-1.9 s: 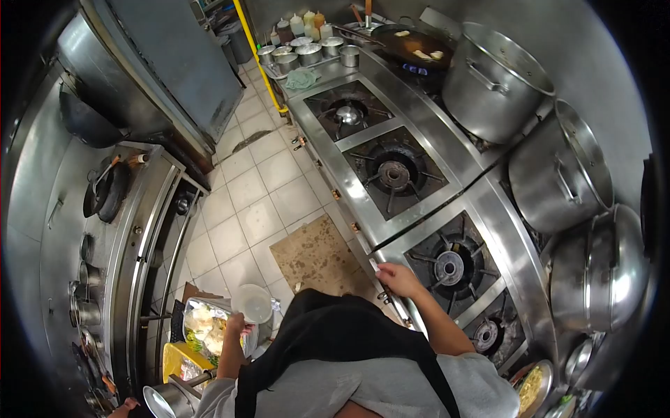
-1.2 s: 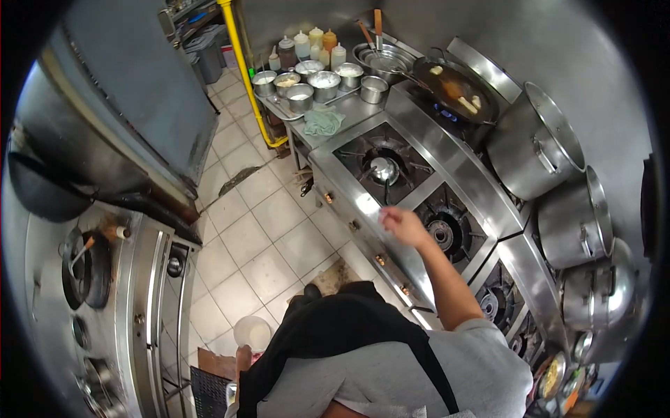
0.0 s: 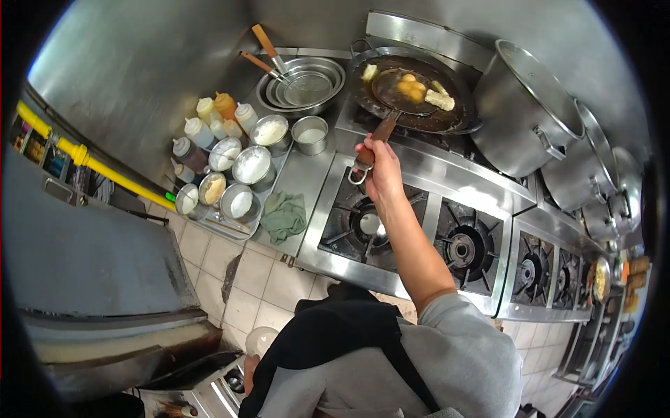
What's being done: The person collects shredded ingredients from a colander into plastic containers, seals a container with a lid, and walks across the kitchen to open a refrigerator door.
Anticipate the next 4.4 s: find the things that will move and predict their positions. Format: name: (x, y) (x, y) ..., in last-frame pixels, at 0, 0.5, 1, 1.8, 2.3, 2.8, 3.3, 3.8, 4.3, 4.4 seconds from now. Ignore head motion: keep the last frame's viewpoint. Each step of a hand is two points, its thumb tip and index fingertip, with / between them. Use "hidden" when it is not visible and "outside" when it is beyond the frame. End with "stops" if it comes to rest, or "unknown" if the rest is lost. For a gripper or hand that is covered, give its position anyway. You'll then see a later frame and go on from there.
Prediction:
translucent plastic container: (263, 343) (247, 304) (242, 289) (245, 290) (249, 286) (252, 288) (250, 289) (253, 287) (291, 304) (303, 310)
wooden-handled wire skimmer: (395, 113) (386, 105) (376, 101) (399, 111) (396, 115) (389, 114) (388, 121) stops
left hand: (256, 355)/(255, 349) (233, 310)/(235, 306) (230, 294)/(232, 292) (234, 295)/(234, 295) (236, 291)/(237, 289) (239, 293)/(237, 291) (239, 296)/(240, 295) (246, 295)/(247, 300) (273, 300)/(277, 304) (288, 303)/(293, 307)
right hand: (369, 139)/(368, 136) (377, 139)/(369, 131) (366, 134)/(354, 128) (376, 136)/(371, 136) (387, 131)/(381, 136) (382, 128)/(375, 133) (401, 163)/(376, 167) (421, 236)/(411, 236) (372, 382)/(378, 382) (370, 392)/(375, 391)

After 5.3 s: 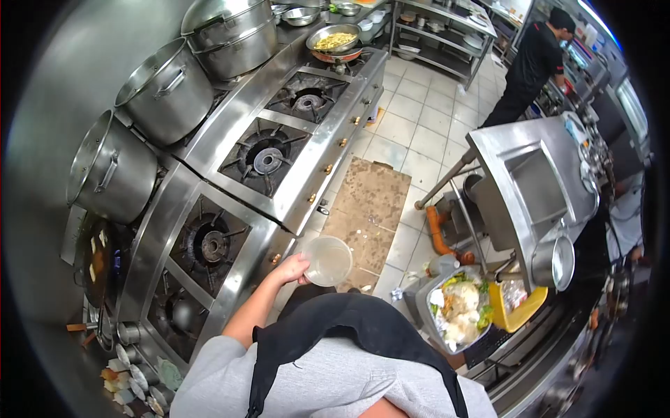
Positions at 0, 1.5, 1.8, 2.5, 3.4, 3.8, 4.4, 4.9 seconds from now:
translucent plastic container: (326, 261) (435, 70) (439, 53) (403, 17) (388, 49) (381, 43) outside outside
left hand: (307, 264)/(314, 267) (424, 58)/(428, 64) (429, 43)/(431, 48) (394, 15)/(395, 18) (394, 41)/(388, 45) (385, 37)/(381, 45) (383, 50)/(381, 57) (372, 42)/(369, 50)
right hand: (413, 315)/(411, 317) (452, 168)/(449, 173) (459, 117)/(457, 122) (454, 70)/(455, 73) (377, 25)/(374, 28) (376, 29)/(373, 33) outside outside

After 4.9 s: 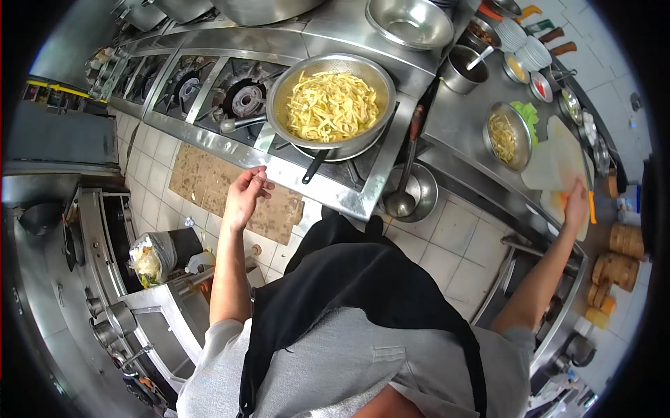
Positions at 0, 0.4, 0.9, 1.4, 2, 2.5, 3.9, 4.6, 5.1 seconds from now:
steel colander of shredded vegetables: (331, 101) (331, 101) (335, 99) (424, 127) (434, 181) (432, 179) (413, 158) (404, 163) (399, 168)
orange frying pan with black handle: (335, 133) (335, 133) (335, 133) (335, 133) (330, 111) (300, 126) (168, 411) (161, 389) (253, 149)
large steel spoon with black handle: (316, 163) (316, 163) (316, 163) (300, 117) (303, 119) (272, 147) (177, 415) (171, 401) (230, 178)
left hand: (262, 172)/(266, 169) (260, 129)/(263, 128) (263, 138)/(268, 140) (278, 141)/(273, 132) (278, 153)/(278, 155) (283, 192)/(283, 196) outside (220, 416)/(208, 417) (257, 220)/(256, 230)
right hand: (578, 179)/(574, 186) (381, 122)/(377, 138) (370, 135)/(367, 134) (453, 204)/(454, 189) (452, 248)/(452, 234) (462, 239)/(462, 224) (470, 190)/(462, 191) (462, 195)/(449, 188) (450, 207)/(440, 197)

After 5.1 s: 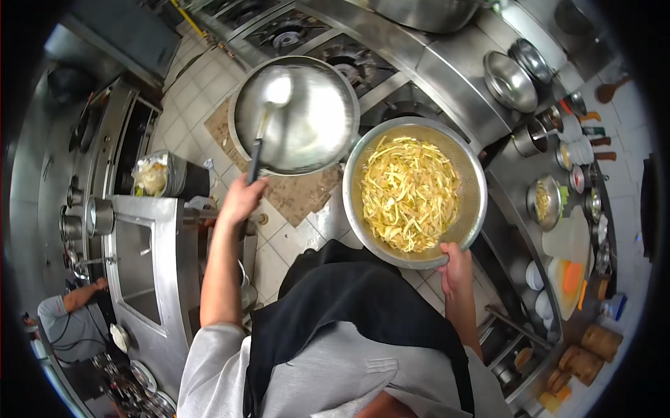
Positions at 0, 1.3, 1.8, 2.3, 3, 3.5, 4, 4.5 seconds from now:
translucent plastic container: (565, 245) (565, 245) (565, 245) (554, 255) (412, 28) (289, 107) (296, 101) (281, 88)
steel colander of shredded vegetables: (415, 192) (381, 112) stops
orange frying pan with black handle: (294, 115) (362, 126) stops
large steel spoon with black handle: (262, 131) (286, 60) (465, 145) (506, 370) (528, 248) (412, 98) (405, 127) (411, 128)
left hand: (267, 178)/(262, 187) (273, 100)/(268, 108) (403, 191)/(411, 183) (571, 240)/(562, 219) outside (265, 96)/(265, 92) (272, 85)/(278, 82) (252, 76)/(260, 73)
right hand: (446, 247)/(441, 234) (409, 140)/(406, 153) (419, 152)/(415, 148) (478, 359)/(480, 355) (502, 292)/(516, 285) (429, 111)/(433, 112) (412, 135)/(419, 141) (423, 141)/(425, 150)

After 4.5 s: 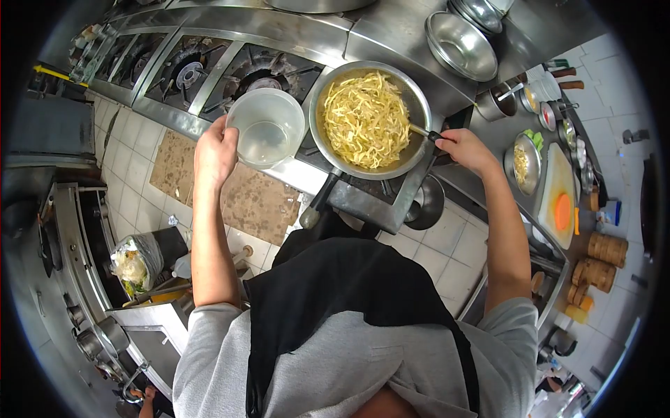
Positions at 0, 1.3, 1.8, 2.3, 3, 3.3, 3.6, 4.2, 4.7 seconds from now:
translucent plastic container: (265, 129) (360, 93) (318, 90) (302, 107) (285, 108) (289, 109) (308, 107) (360, 94) (350, 93)
large steel spoon with black handle: (421, 131) (409, 94) (468, 109) (426, 139) (413, 145) (425, 138) (452, 115) (427, 92) (471, 122)
left hand: (230, 128)/(231, 118) (334, 76)/(332, 73) (279, 78)/(286, 74) (263, 102)/(268, 93) (244, 108)/(251, 97) (250, 108)/(258, 99) (272, 95)/(279, 91) (331, 77)/(332, 79) (317, 80)/(324, 84)
right hand: (439, 142)/(440, 149) (455, 131)/(444, 107) (510, 132)/(508, 124) (449, 133)/(453, 132) (429, 154)/(434, 157) (443, 149)/(445, 152) (479, 133)/(480, 136) (471, 120)/(469, 101) (511, 151)/(512, 142)

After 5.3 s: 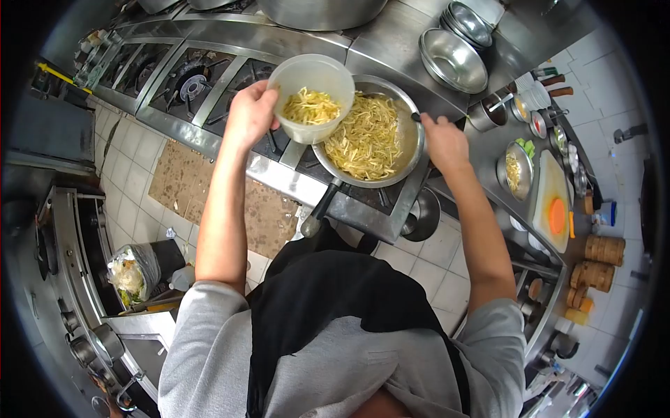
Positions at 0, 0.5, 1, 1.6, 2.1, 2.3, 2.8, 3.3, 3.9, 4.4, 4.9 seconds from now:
translucent plastic container: (311, 98) (268, 122) (269, 119) (309, 110) (351, 103) (345, 106) (319, 107) (298, 108) (287, 111) (302, 117) (342, 106)
large steel spoon with black handle: (415, 117) (401, 145) (404, 146) (440, 132) (407, 97) (403, 84) (421, 144) (397, 159) (415, 153) (435, 132) (409, 87)
left hand: (275, 90)/(284, 88) (232, 125)/(240, 118) (230, 123)/(238, 114) (274, 101)/(284, 97) (318, 90)/(324, 90) (315, 94)/(321, 93) (286, 97)/(294, 98) (261, 104)/(269, 99) (250, 108)/(258, 103) (268, 106)/(275, 103) (318, 90)/(321, 93)
right hand: (430, 130)/(429, 120) (415, 150)/(413, 154) (417, 156)/(417, 157) (469, 148)/(467, 146) (449, 119)/(444, 102) (457, 111)/(446, 87) (443, 137)/(450, 135) (409, 166)/(419, 164) (432, 164)/(449, 170) (462, 145)/(477, 150) (452, 107)/(463, 99)

